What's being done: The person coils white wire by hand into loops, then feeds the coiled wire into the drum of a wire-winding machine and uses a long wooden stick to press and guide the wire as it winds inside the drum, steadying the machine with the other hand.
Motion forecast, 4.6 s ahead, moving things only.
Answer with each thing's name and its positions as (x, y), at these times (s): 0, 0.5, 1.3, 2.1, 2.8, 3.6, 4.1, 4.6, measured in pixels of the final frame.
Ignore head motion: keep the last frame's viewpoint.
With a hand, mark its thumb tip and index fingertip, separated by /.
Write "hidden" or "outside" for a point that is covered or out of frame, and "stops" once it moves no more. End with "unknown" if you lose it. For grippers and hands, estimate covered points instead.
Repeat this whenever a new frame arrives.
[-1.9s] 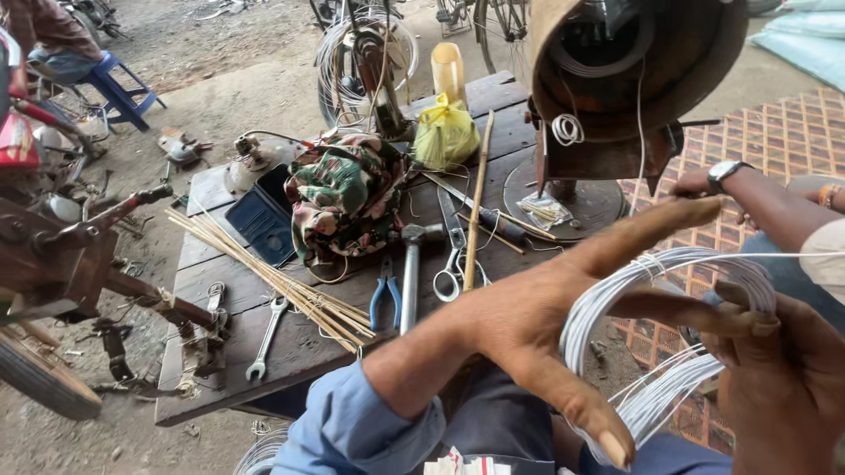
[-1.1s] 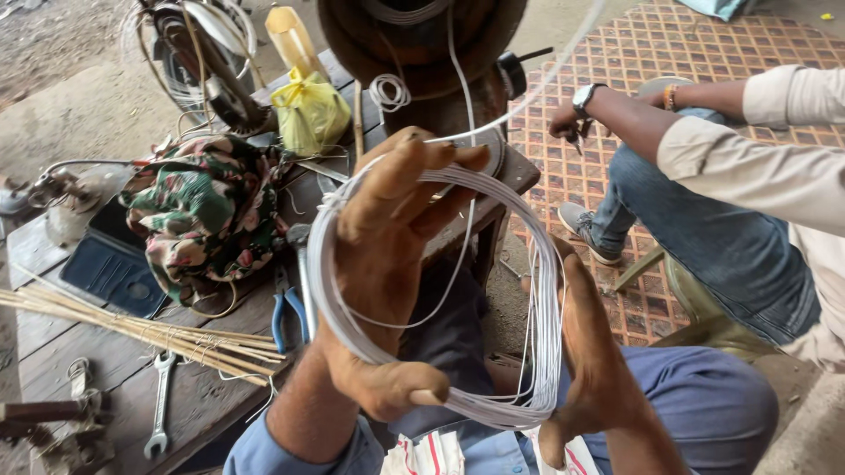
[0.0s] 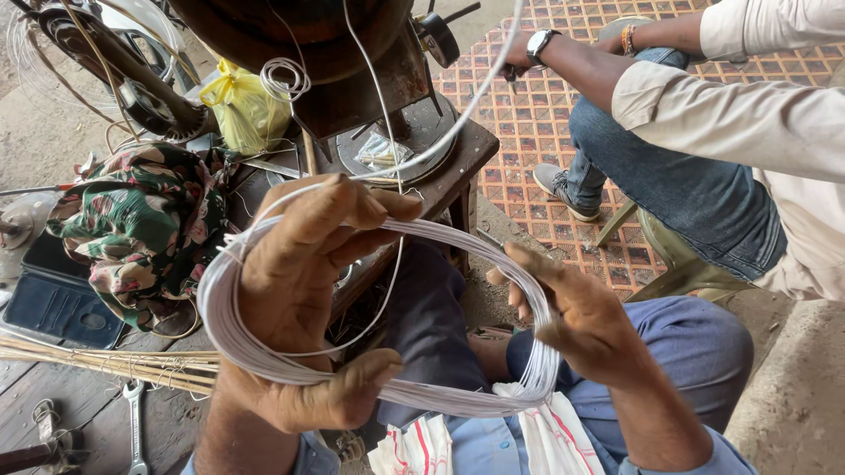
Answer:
large white wire coil: (379, 314) (407, 316) (423, 300) (426, 302) (436, 296) (418, 301) (441, 297) (405, 166)
left hand: (391, 362)/(342, 195) (419, 378)/(392, 207) (439, 372)/(378, 189) (404, 336)/(382, 145) (434, 312)/(410, 186) (401, 314)/(436, 197) (377, 223)/(441, 150) (355, 65)/(466, 23)
right hand: (538, 327)/(511, 249) (508, 276)/(494, 237) (485, 427)/(506, 261) (498, 410)/(530, 300) (507, 361)/(529, 280) (450, 404)/(448, 329) (521, 191)/(491, 118) (392, 267)/(362, 207)

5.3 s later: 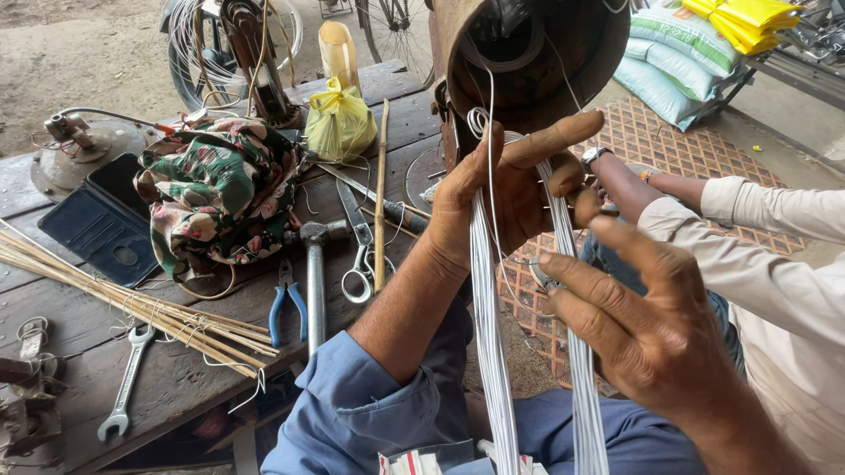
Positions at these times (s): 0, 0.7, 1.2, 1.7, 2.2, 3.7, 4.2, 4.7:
large white wire coil: (531, 317) (570, 307) (608, 295) (603, 275) (584, 244) (554, 290) (558, 252) (543, 197)
left hand: (478, 125)/(587, 128) (492, 142)/(501, 72) (491, 117)/(473, 53) (468, 160)/(457, 149) (466, 137)/(494, 109) (439, 231)/(484, 185) (506, 158)/(509, 131) (496, 107)/(516, 82)
right hand: (566, 314)/(554, 297) (580, 288)/(596, 286) (616, 224)/(629, 233) (620, 196)/(623, 201) (593, 142)/(594, 132) (564, 218)/(573, 197) (567, 174)/(574, 160) (565, 131)/(569, 109)

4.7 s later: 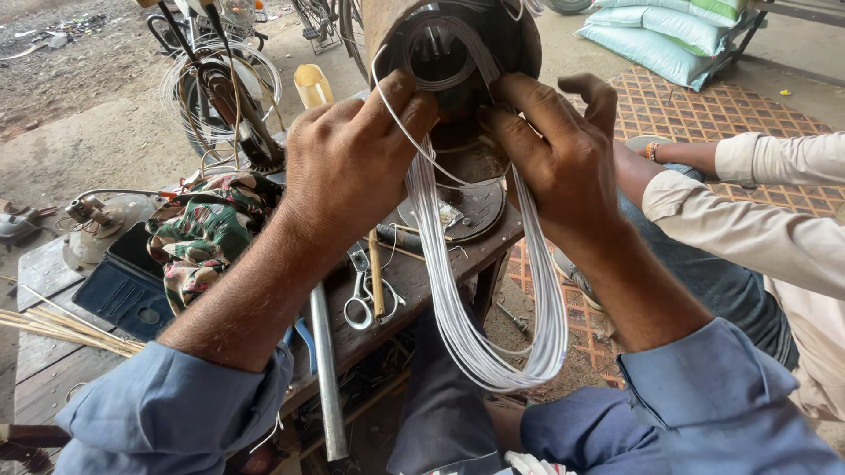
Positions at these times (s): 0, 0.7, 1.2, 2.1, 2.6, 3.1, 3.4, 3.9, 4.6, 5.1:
large white wire coil: (482, 211) (466, 211) (476, 218) (470, 186) (462, 162) (464, 163) (471, 151) (466, 161) (476, 158) (481, 156)
left hand: (415, 130)/(424, 102) (383, 70)/outside (390, 88)/(380, 59) (383, 79)/(378, 67) (394, 93)/(380, 69) (394, 88)/(387, 66) (380, 90)/(375, 79) (391, 70)/(375, 69) (394, 68)/(409, 47) (426, 108)/(419, 94)
right hand: (492, 140)/(487, 117) (475, 133)/(473, 106) (486, 122)/(500, 85) (484, 80)/(509, 58) (503, 79)/(525, 6) (480, 99)/(506, 85) (492, 91)/(520, 85) (490, 91)/(511, 82) (487, 91)/(528, 83) (510, 112)/(532, 95)

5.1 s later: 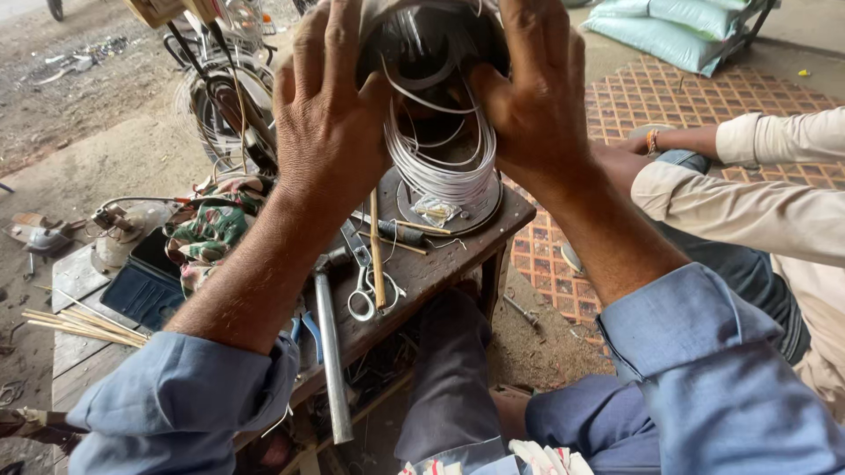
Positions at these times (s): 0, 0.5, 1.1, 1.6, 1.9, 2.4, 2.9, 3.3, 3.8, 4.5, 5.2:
large white wire coil: (440, 139) (447, 129) (454, 111) (479, 112) (468, 94) (481, 89) (465, 73) (468, 53) (480, 43) (464, 37) (464, 37)
small white wire coil: (475, 93) (475, 93) (475, 93) (475, 93) (475, 93) (475, 93) (475, 93) (475, 93) (475, 93) (475, 95) (497, 81)
left hand: (385, 96)/(378, 82) (393, 77)/(399, 75) (387, 98)/(394, 61) (417, 118)/(448, 76) (404, 94)/(411, 69) (419, 102)/(475, 59) (425, 105)/(416, 105) (423, 62)/(416, 21) (463, 95)/(455, 62) (474, 139)/(456, 85) (477, 129)/(467, 68)
right hand: (461, 94)/(482, 77) (449, 95)/(467, 62) (476, 78)/(500, 63) (519, 96)/(520, 88) (519, 73)/(517, 71) (520, 87)/(506, 72) (509, 75)/(511, 89) (512, 71)/(509, 61) (529, 57)/(527, 31) (491, 113)/(489, 88) (521, 93)/(515, 83)

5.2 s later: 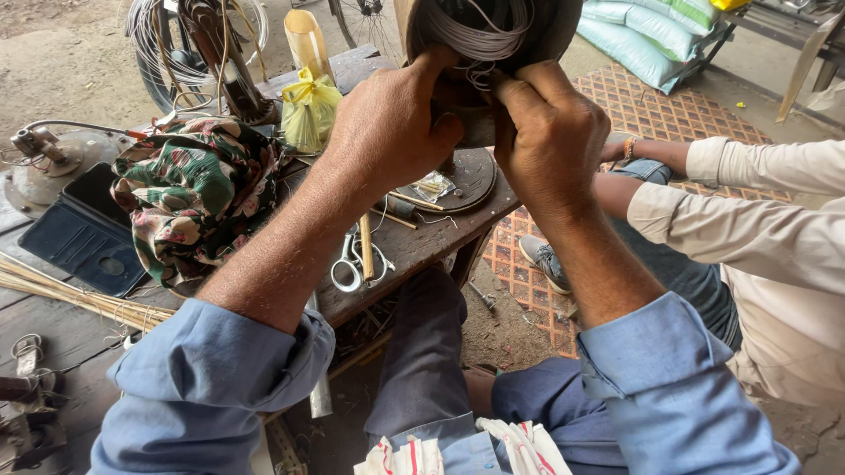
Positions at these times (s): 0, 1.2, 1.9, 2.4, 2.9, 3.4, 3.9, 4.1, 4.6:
large white wire coil: (478, 29) (478, 29) (478, 29) (478, 29) (478, 29) (453, 38) (452, 43) (456, 27) (437, 35)
small white wire coil: (481, 77) hidden (420, 99) (400, 100) (444, 109) stops
left hand: (453, 122)/(451, 55) (457, 106)/(455, 48) (435, 125)/(438, 79) (406, 103)/(400, 89) (425, 121)/(378, 56) (414, 61)/outside (408, 84)/(439, 29) (417, 90)/(443, 41) unknown
right hand: (502, 93)/(498, 82) (506, 67)/(489, 65) (447, 120)/(453, 101) (420, 143)/(437, 109) (459, 93)/(472, 53) (484, 25)/outside (477, 70)/(469, 41) (480, 80)/(468, 57) (473, 69)/(465, 28)

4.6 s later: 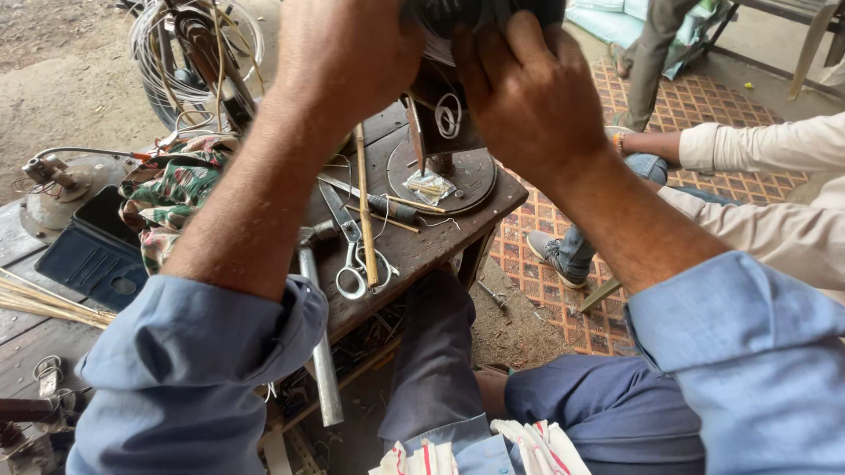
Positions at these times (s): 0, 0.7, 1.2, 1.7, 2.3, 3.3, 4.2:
large white wire coil: (442, 40) hidden hidden hidden hidden hidden (456, 28)
rusty metal drum: (478, 26) (482, 25) outside outside outside outside outside
right hand: (480, 72)/(471, 29) (456, 71)/(443, 36) (423, 58)/(428, 50) (457, 68)/(438, 32) (492, 47)/(480, 18) (496, 41)/(495, 20) (443, 69)/(437, 25)

